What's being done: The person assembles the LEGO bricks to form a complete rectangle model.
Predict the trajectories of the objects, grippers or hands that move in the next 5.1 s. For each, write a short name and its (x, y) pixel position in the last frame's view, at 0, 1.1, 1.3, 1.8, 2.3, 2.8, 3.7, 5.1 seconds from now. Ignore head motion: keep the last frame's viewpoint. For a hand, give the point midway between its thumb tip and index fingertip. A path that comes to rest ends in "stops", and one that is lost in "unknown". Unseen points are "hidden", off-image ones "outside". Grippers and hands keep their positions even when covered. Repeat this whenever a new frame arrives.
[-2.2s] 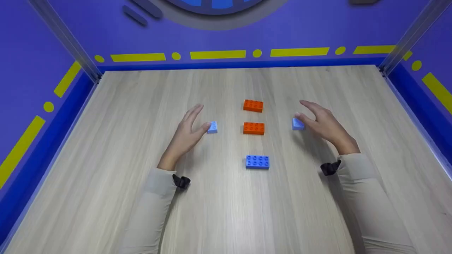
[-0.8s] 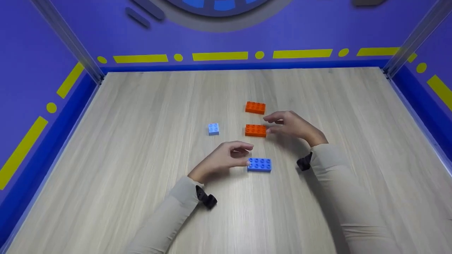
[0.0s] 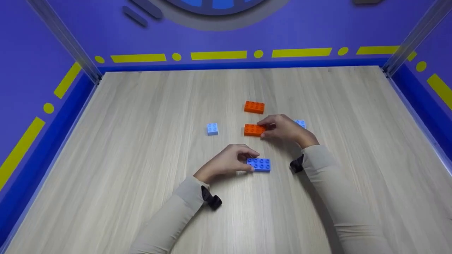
blue 2x4 LEGO brick: (258, 165) (257, 164) (256, 163) (251, 159) (248, 155) (246, 153) (246, 149) (247, 147)
orange 2x4 LEGO brick: (255, 130) (258, 131) (258, 132) (260, 134) (262, 137) (265, 140) (269, 145) (269, 147)
left hand: (258, 165) (258, 165) (257, 164) (252, 160) (248, 157) (247, 155) (246, 150) (247, 149)

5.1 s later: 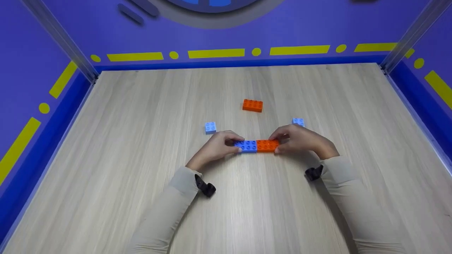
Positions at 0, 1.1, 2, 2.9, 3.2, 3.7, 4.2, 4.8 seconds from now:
right hand: (276, 150) (273, 144) (267, 115) (259, 108) (258, 107) (258, 110) (258, 113) (259, 115)

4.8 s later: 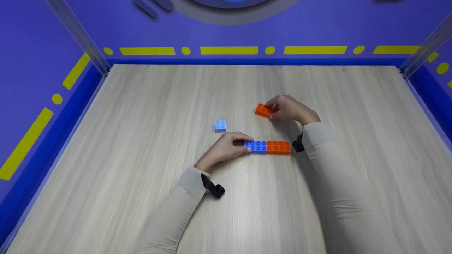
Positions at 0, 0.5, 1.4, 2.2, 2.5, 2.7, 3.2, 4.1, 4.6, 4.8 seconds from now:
orange 2x4 LEGO brick: (265, 111) (265, 114) (267, 120) (268, 124) (268, 126) (268, 128) (268, 131) (267, 137) stops
right hand: (270, 116) (271, 118) (273, 123) (274, 128) (275, 130) (275, 132) (275, 136) (274, 142) stops

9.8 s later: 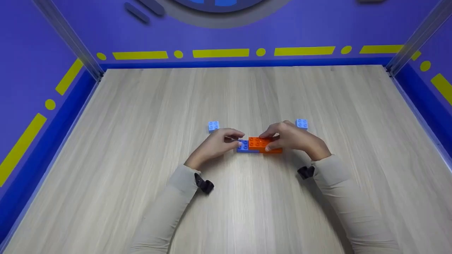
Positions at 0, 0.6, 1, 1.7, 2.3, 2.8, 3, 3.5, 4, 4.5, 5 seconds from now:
light blue 2x2 LEGO brick: (213, 126) (213, 126) (213, 126) (214, 126) (214, 127) (215, 128) (216, 130) (219, 131) (223, 134) (228, 135) (233, 136)
left hand: (245, 142) (235, 135) (225, 131) (219, 129) (218, 130) (219, 131) (220, 131) (222, 134) (226, 136) (231, 139) (236, 140)

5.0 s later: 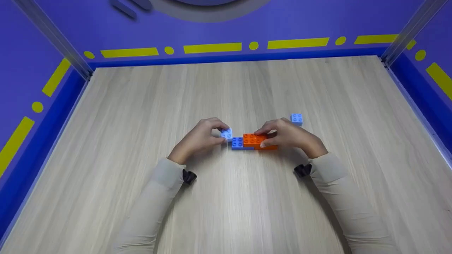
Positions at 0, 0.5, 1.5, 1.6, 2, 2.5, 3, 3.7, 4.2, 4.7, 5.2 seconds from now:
light blue 2x2 LEGO brick: (227, 134) (231, 136) (236, 139) stops
left hand: (230, 138) (235, 140) (240, 142) stops

